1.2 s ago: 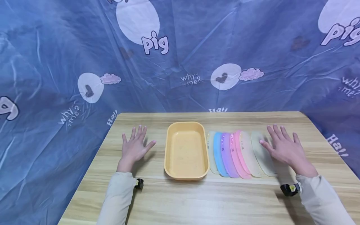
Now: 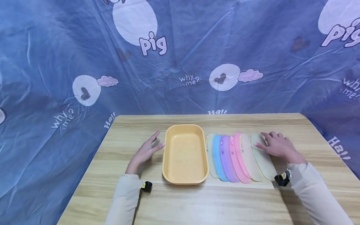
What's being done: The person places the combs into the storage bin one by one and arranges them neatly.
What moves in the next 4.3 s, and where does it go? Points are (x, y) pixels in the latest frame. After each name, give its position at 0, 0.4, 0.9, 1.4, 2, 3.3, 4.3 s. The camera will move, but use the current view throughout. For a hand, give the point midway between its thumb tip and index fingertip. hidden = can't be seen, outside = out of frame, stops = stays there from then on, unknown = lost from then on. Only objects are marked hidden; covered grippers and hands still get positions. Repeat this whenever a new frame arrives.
pale cream translucent comb: (263, 157) (263, 157) (263, 157) (264, 158) (265, 161) (266, 163) (255, 153)
left hand: (164, 138) (165, 140) (168, 144) stops
right hand: (264, 139) (264, 141) (263, 140) (263, 142) (266, 143) (272, 140) (269, 132)

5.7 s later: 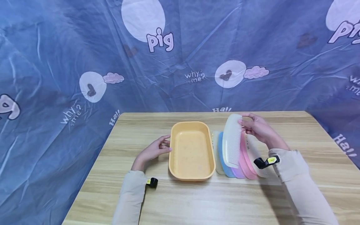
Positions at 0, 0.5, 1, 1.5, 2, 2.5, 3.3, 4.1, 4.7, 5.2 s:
pale cream translucent comb: (232, 141) (222, 140) (211, 140) (201, 144) (193, 148) (187, 150) (182, 151) (180, 152) (183, 155) (183, 155)
right hand: (244, 119) (235, 118) (224, 119) (213, 123) (203, 126) (196, 129) (190, 131) (189, 132) (191, 129) (204, 120)

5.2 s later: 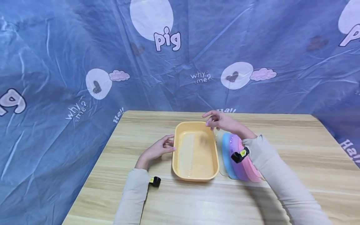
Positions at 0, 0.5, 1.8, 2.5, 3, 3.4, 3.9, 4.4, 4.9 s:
cream comb with printed markings: (254, 153) (254, 153) (254, 153) (254, 153) (273, 162) stops
right hand: (209, 121) (227, 117) (265, 135) (263, 138) (262, 139) (262, 140) (262, 140) (263, 143) (265, 142)

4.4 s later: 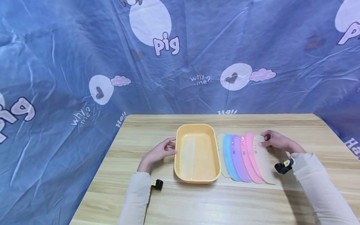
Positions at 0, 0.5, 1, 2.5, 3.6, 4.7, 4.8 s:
cream comb with printed markings: (263, 159) (265, 160) (266, 160) (263, 148) (243, 140) (219, 143) (218, 144)
right hand: (264, 143) (267, 142) (270, 139) (275, 128) (254, 119) (229, 121) (227, 122)

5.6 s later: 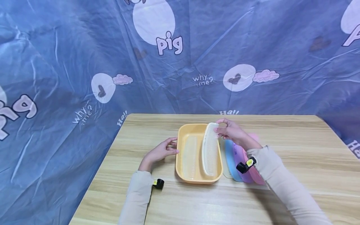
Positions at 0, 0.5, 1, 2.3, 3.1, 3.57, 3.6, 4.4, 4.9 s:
cream comb with printed markings: (210, 149) (208, 152) (207, 154) (208, 157) (204, 159) stops
right hand: (219, 128) (216, 131) (214, 131) (214, 132) (220, 129) (232, 127) (233, 127) (259, 132) (266, 136)

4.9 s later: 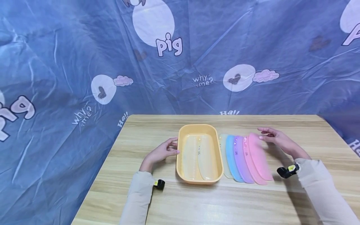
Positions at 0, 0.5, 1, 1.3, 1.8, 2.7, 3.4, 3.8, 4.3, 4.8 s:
right hand: (265, 134) (265, 138) (263, 141) (262, 141) (262, 142) (263, 144) (267, 145) (270, 142) (271, 142) (271, 137)

